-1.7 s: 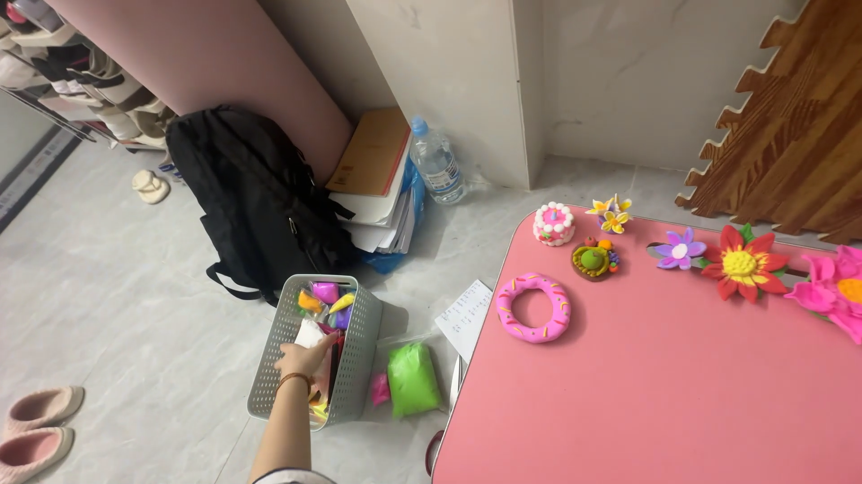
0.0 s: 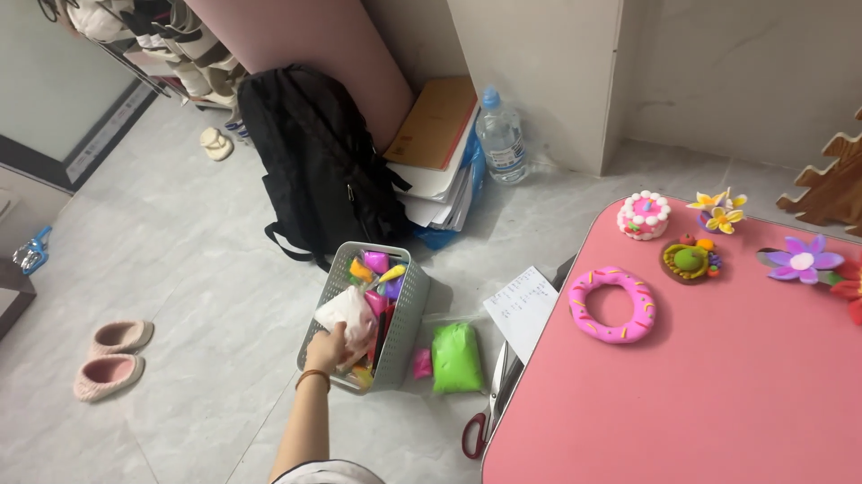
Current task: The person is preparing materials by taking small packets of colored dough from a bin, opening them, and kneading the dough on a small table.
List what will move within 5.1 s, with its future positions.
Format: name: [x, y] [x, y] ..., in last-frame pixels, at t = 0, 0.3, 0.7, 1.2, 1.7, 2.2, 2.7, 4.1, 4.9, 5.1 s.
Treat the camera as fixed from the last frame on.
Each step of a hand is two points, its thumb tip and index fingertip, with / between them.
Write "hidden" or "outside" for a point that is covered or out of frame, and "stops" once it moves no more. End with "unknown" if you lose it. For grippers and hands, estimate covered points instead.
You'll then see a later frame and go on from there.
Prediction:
clear printed packet of pink dough: [353, 360] [357, 343] [330, 343] outside outside outside outside outside outside outside
left hand: [347, 323]/[341, 342] [350, 341]/[336, 338] [327, 341]/[313, 347] outside outside outside outside outside outside [806, 461]/[784, 470]

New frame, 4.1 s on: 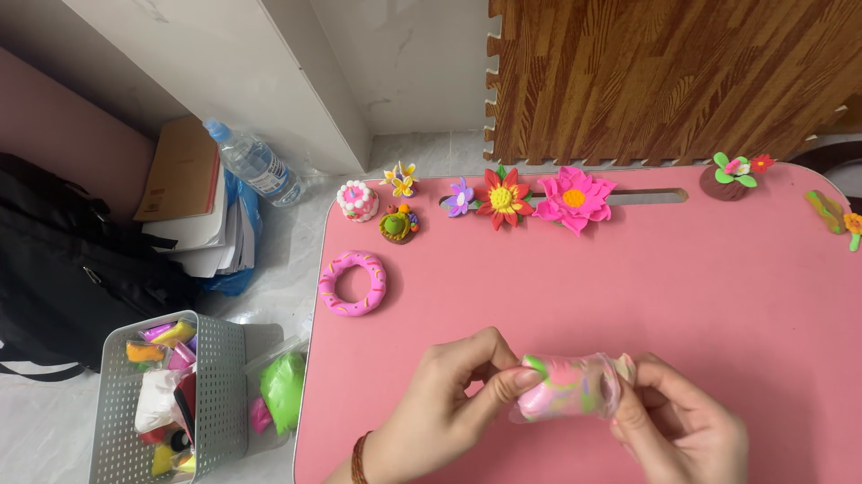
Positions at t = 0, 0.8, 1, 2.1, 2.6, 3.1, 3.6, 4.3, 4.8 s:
clear printed packet of pink dough: [566, 389] [550, 380] [501, 346] [523, 383] [467, 345] [478, 350] [505, 377] [512, 398] [524, 408]
lump of pale pink dough: hidden [638, 356] [727, 345] [592, 334] stops
left hand: [530, 379]/[510, 391] [507, 377]/[496, 385] [457, 350]/[453, 362] [483, 376]/[480, 379] [427, 335]/[427, 344] [439, 341]/[443, 350] [512, 425]/[508, 342] [520, 429]/[518, 374] [541, 449]/[510, 390]
right hand: [616, 403]/[614, 383] [636, 374]/[628, 370] [712, 363]/[709, 344] [570, 397]/[567, 375] [622, 345]/[618, 324] [613, 345]/[611, 308] [554, 406]/[543, 364] [561, 424]/[542, 391] [546, 430]/[534, 409]

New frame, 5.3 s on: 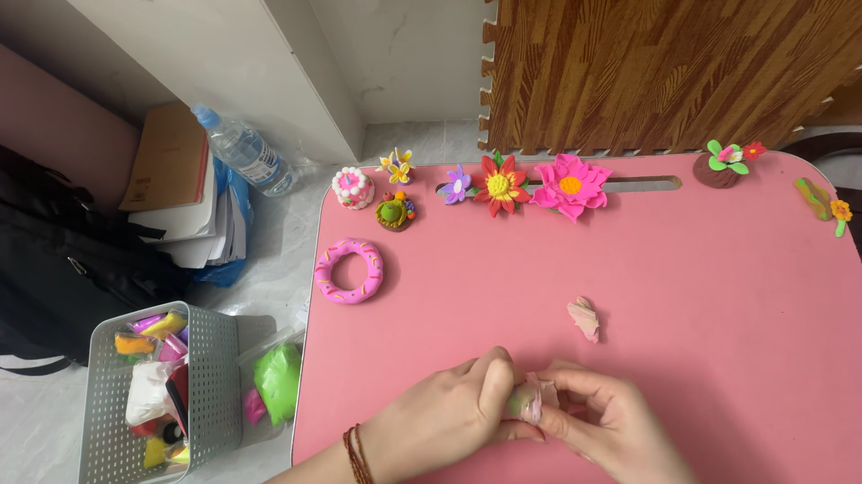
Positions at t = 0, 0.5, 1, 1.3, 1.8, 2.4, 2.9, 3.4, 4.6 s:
clear printed packet of pink dough: [525, 402] [542, 344] [533, 322] [526, 324] [472, 311] [507, 334] [509, 369] [510, 385] [428, 350]
lump of pale pink dough: [585, 317] [585, 317] [585, 317] [585, 317] [585, 317] [585, 317] [585, 317] [585, 317] [605, 264]
left hand: [535, 431]/[505, 381] [542, 371]/[522, 333] [550, 343]/[521, 317] [552, 344]/[521, 329] [479, 316]/[459, 311] [519, 362]/[522, 311] [530, 393]/[519, 346] [518, 401]/[508, 362] [617, 296]/[592, 262]
right hand: [539, 418]/[521, 387] [560, 355]/[558, 351] [597, 318]/[587, 296] [578, 357]/[568, 315] [639, 327]/[643, 291] [578, 365]/[578, 332] [531, 390]/[521, 359] [529, 408]/[526, 398] [596, 267]/[599, 256]

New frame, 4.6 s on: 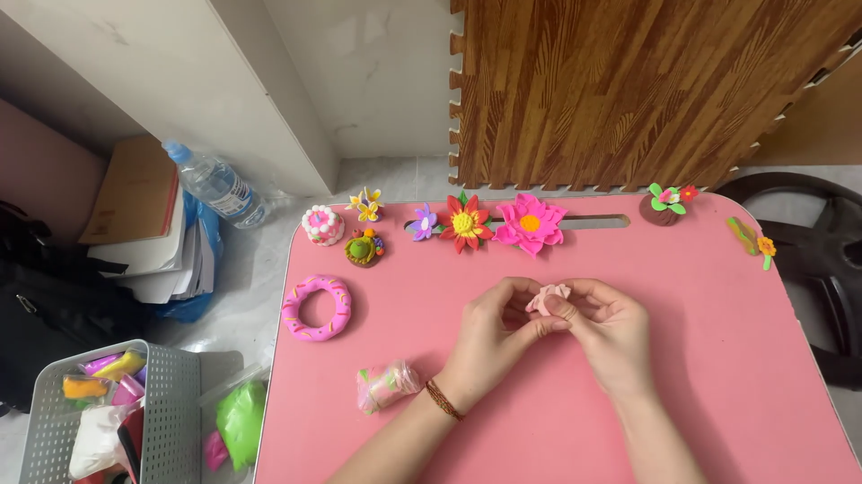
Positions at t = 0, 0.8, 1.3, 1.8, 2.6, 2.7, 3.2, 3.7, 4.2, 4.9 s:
lump of pale pink dough: [548, 298] [550, 294] [554, 290] [538, 292] [546, 287] [551, 285] [547, 295] [547, 296] [554, 284] [556, 316]
left hand: [566, 325]/[544, 292] [534, 301]/[534, 279] [538, 298]/[536, 285] [552, 314]/[543, 277] [542, 295]/[540, 279] [542, 291]/[542, 277] [556, 311]/[552, 291] [535, 291]/[533, 292] [563, 329]/[555, 266] [554, 316]/[564, 300]
right hand: [547, 296]/[550, 286] [569, 297]/[558, 281] [558, 307]/[553, 284] [555, 308]/[549, 290] [537, 303]/[543, 272] [544, 300]/[548, 274] [566, 310]/[553, 293] [596, 303]/[562, 285] [563, 306]/[559, 283] [575, 316]/[569, 300]

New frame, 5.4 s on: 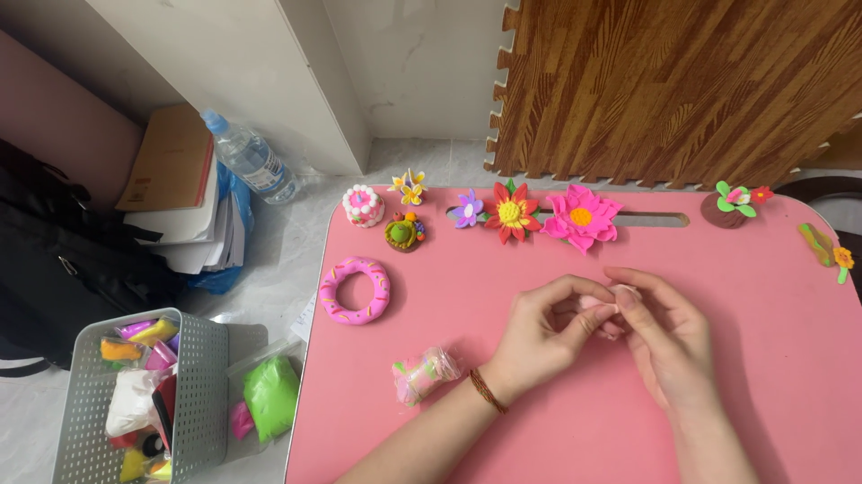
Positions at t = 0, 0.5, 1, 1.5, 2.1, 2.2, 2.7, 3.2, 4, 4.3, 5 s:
lump of pale pink dough: [620, 298] [622, 298] [604, 292] [596, 296] [601, 299] [593, 294] [595, 309] [617, 306] [597, 309] [605, 316] [603, 295]
left hand: [606, 315]/[609, 302] [604, 316]/[607, 312] [600, 300]/[603, 278] [592, 301]/[579, 284] [616, 324]/[611, 281] [606, 314]/[608, 275] [583, 302]/[600, 303] [599, 293]/[623, 320] [588, 302]/[606, 308] [601, 309]/[615, 321] [587, 310]/[613, 293]
right hand: [625, 302]/[613, 285] [626, 298]/[617, 295] [611, 313]/[605, 273] [618, 314]/[595, 281] [610, 316]/[604, 284] [603, 318]/[593, 283] [575, 334]/[584, 279] [604, 304]/[602, 283] [593, 334]/[583, 269] [610, 337]/[583, 283] [621, 300]/[616, 286]

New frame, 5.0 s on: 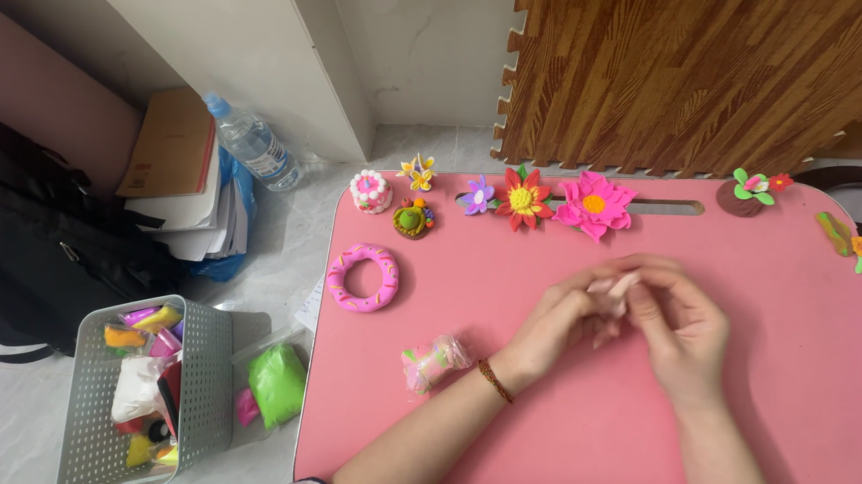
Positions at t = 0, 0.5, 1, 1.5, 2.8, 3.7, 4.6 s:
lump of pale pink dough: [614, 289] [629, 285] [631, 284] [605, 264] [607, 298] [610, 268] [614, 271]
left hand: [598, 305]/[625, 287] [614, 299]/[613, 293] [601, 288]/[602, 285] [602, 281]/[591, 239] [603, 277]/[596, 282] [617, 282]/[608, 253] [623, 283]/[609, 266]
right hand: [634, 295]/[628, 280] [638, 299]/[635, 264] [652, 291]/[657, 280] [621, 293]/[622, 268] [625, 294]/[623, 290] [629, 290]/[631, 257] [628, 293]/[635, 260]

